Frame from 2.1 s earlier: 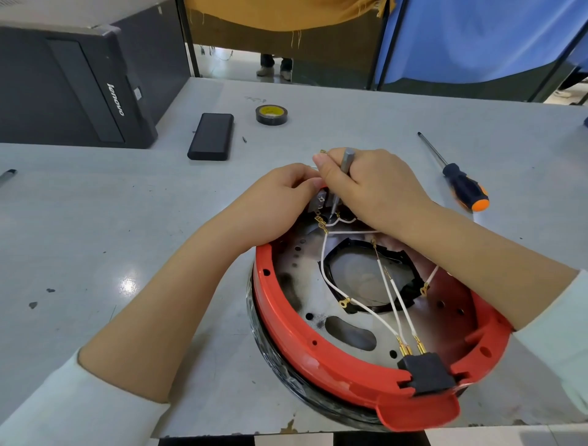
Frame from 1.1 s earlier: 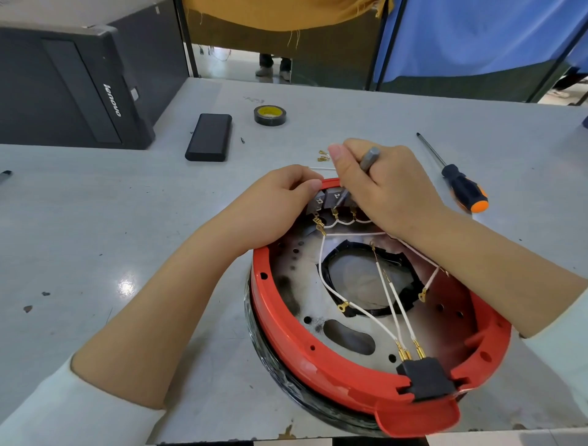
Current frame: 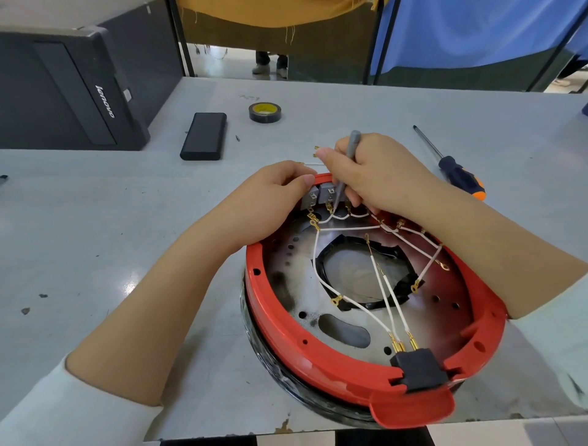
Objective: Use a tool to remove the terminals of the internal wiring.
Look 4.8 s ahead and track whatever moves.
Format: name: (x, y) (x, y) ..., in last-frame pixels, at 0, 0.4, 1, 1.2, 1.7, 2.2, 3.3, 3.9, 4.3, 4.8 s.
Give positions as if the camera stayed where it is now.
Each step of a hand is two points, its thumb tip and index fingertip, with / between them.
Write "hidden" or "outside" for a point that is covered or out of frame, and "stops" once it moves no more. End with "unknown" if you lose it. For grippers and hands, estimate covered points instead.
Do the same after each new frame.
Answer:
round red appliance base: (372, 296) (369, 297) (369, 296) (368, 297) (357, 298) (359, 300) stops
slim silver precision screwdriver: (345, 170) (354, 166) (353, 165) (356, 162) (386, 159) (365, 171) (361, 166) (360, 167) (361, 168) (353, 169)
left hand: (312, 173)/(325, 178) (312, 172)/(325, 178) (312, 173)/(324, 177) (312, 173)/(324, 176) (303, 175)/(317, 177) (334, 169)/(323, 190) (326, 167)/(327, 181) stops
right hand: (318, 143)/(340, 180) (334, 136)/(349, 173) (333, 136)/(347, 176) (337, 131)/(350, 170) (367, 129)/(370, 168) (337, 147)/(362, 171) (335, 157)/(362, 167) (334, 157)/(359, 168) (337, 151)/(362, 170) (329, 157)/(353, 172)

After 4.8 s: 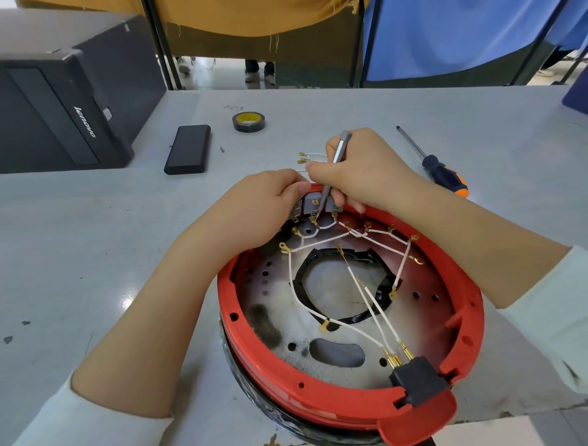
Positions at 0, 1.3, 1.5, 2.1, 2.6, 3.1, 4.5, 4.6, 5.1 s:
slim silver precision screwdriver: (332, 176) (356, 174) (360, 186) (354, 184) (363, 180) (356, 182) (346, 175) stops
right hand: (308, 165)/(332, 179) (324, 166)/(355, 175) (335, 177)/(361, 184) (329, 174)/(352, 183) (340, 153)/(374, 179) (332, 163)/(359, 183) (328, 165)/(346, 177) stops

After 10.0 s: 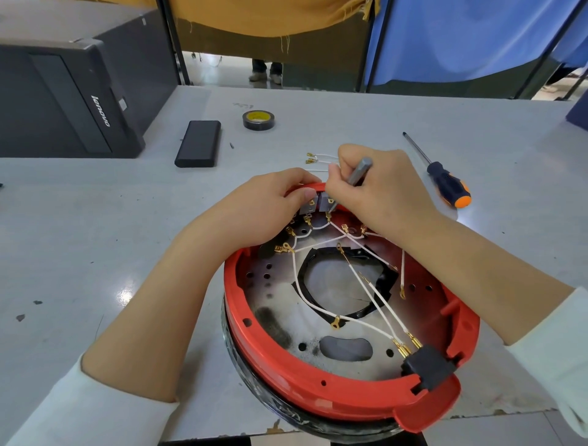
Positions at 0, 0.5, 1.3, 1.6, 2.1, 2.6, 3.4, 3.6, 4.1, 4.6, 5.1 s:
slim silver precision screwdriver: (349, 185) (347, 188) (349, 177) (354, 178) (349, 175) (374, 159) (359, 203) (359, 204) (360, 199) (381, 173) (371, 184)
white jumper wire with four brass spade terminals: (330, 223) (330, 223) (330, 223) (330, 223) (330, 223) (330, 223) (331, 231) (333, 228) (330, 236) (331, 210) (335, 209)
left hand: (311, 185)/(324, 182) (312, 185)/(324, 181) (311, 185)/(323, 180) (310, 184)/(323, 180) (311, 184)/(323, 180) (309, 184)/(321, 178) (312, 186)/(323, 182) (313, 185)/(324, 182) (312, 188)/(322, 182) (339, 180)/(329, 202) (332, 210)/(328, 221)
right hand: (331, 168)/(365, 183) (329, 170)/(358, 184) (335, 165)/(354, 173) (343, 161)/(370, 172) (333, 161)/(351, 177) (362, 129)/(385, 159) (330, 234)/(339, 219) (341, 232)/(347, 223) (343, 232)/(349, 223) (350, 205)/(370, 195) (339, 214)/(360, 205)

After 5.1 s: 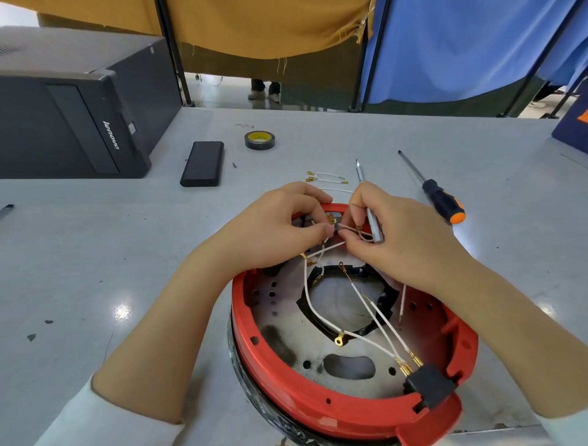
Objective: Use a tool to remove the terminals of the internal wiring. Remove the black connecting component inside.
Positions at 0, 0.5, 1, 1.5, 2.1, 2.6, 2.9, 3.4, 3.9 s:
round red appliance base: (354, 321) (354, 321) (354, 321) (354, 321) (354, 321) (355, 303) (357, 301) (356, 304) (335, 306)
slim silver precision screwdriver: (369, 203) (377, 199) (381, 195) (371, 200) (426, 138) (371, 154) (371, 146) (358, 166) (401, 200)
white jumper wire with four brass spade terminals: (336, 227) (332, 222) (328, 167) (329, 180) (324, 148) (316, 177) (315, 165) (307, 173) (303, 174)
left hand: (333, 227)/(330, 238) (337, 226)/(333, 241) (303, 166)/(312, 178) (304, 175)/(309, 187) (311, 174)/(312, 178) (312, 199)/(318, 200) (312, 198)/(319, 200) (308, 197)/(318, 191) (287, 195)/(298, 185)
right hand: (340, 232)/(360, 224) (347, 215)/(366, 222) (345, 216)/(366, 217) (346, 227)/(362, 224) (382, 156)/(408, 154) (356, 170)/(360, 165) (356, 158)/(359, 155) (332, 182)/(342, 178) (375, 228)/(393, 215)

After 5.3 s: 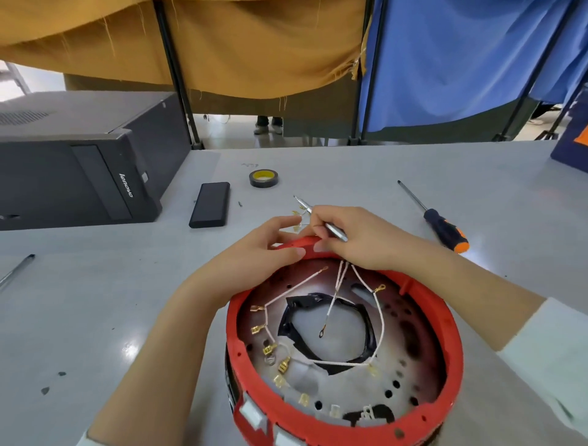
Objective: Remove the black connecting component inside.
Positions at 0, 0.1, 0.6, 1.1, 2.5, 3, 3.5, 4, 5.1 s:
round red appliance base: (344, 345) (343, 346) (350, 332) (349, 340) (353, 342) stops
slim silver precision screwdriver: (322, 220) (323, 212) (373, 218) (361, 241) (380, 219) (372, 225) stops
left hand: (302, 250)/(306, 220) (291, 248)/(300, 220) (277, 241)/(293, 223) (320, 241)/(320, 232) (323, 245)/(336, 232) stops
right hand: (314, 246)/(328, 238) (302, 240)/(316, 232) (339, 236)/(351, 229) (339, 262)/(356, 254) (359, 202)/(360, 227) (340, 229)/(353, 235) (338, 225)/(360, 238) (340, 224)/(363, 240) (341, 221)/(365, 229)

